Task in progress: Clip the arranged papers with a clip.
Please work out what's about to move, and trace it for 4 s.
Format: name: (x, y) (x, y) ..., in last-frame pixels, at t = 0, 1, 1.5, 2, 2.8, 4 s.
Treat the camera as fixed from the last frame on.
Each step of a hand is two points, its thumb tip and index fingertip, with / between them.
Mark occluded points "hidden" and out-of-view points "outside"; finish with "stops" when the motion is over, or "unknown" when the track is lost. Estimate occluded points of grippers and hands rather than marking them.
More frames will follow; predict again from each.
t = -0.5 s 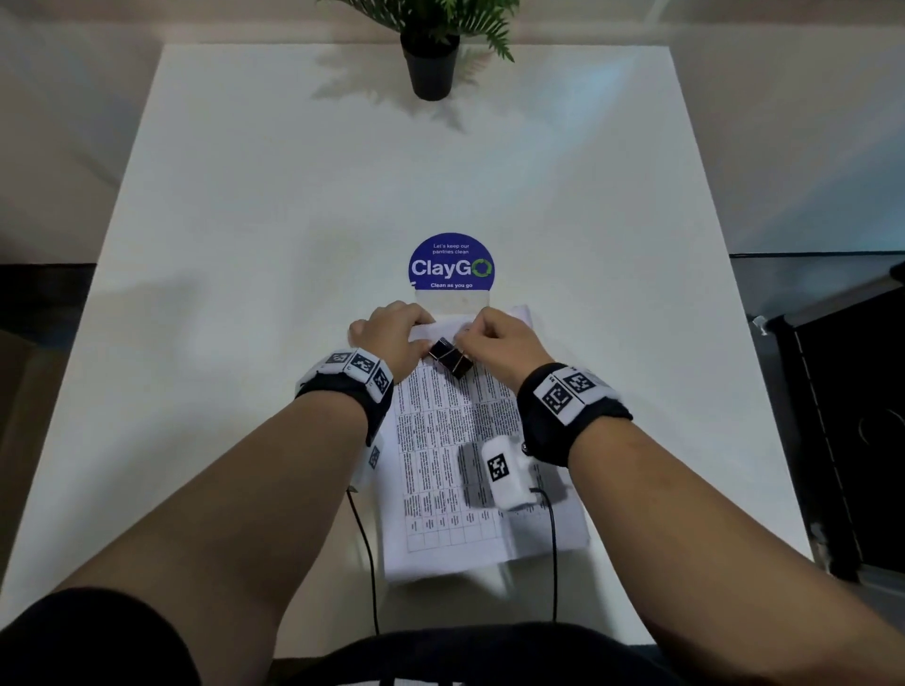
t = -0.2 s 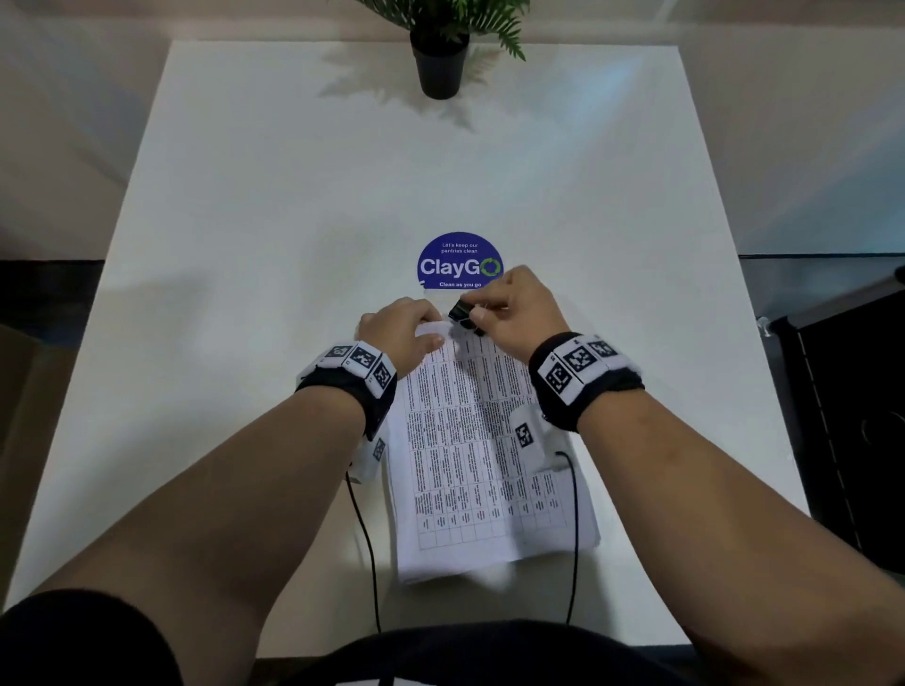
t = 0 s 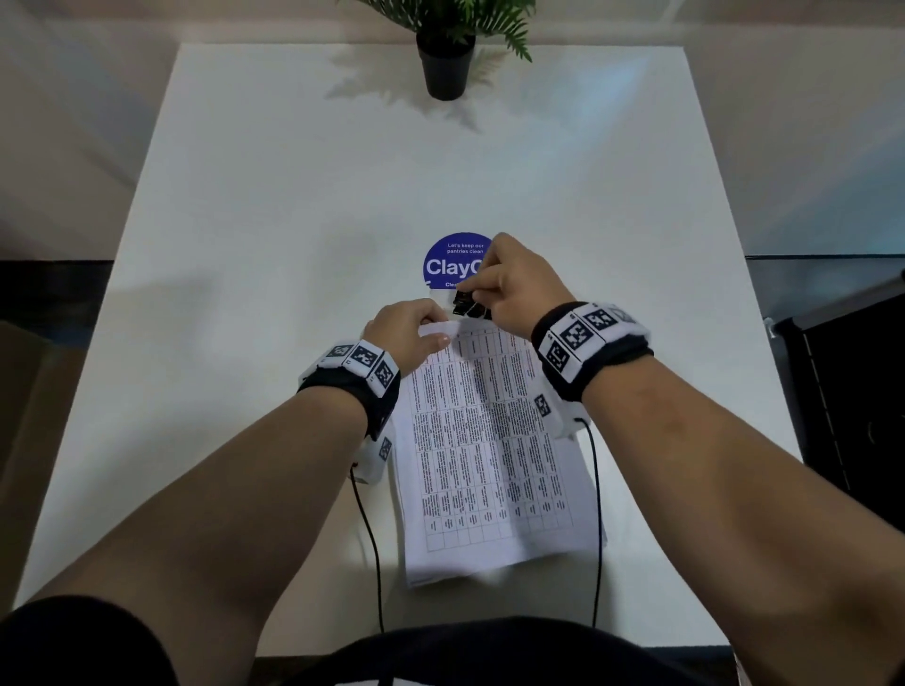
black binder clip: (470, 306) (465, 328) (475, 324) (494, 316) (393, 216) (448, 182)
stack of printed papers: (489, 444) (491, 446) (485, 440) (493, 440) (432, 352) (446, 268)
left hand: (448, 337)/(444, 326) (445, 336)/(440, 325) (453, 334)/(449, 323) (467, 320)/(468, 310) (352, 268)/(295, 223) (396, 323)/(363, 266)
right hand: (476, 292)/(463, 284) (467, 313)/(449, 313) (496, 411)/(470, 369) (505, 324)/(486, 261) (531, 336)/(522, 344) (529, 311)/(519, 259)

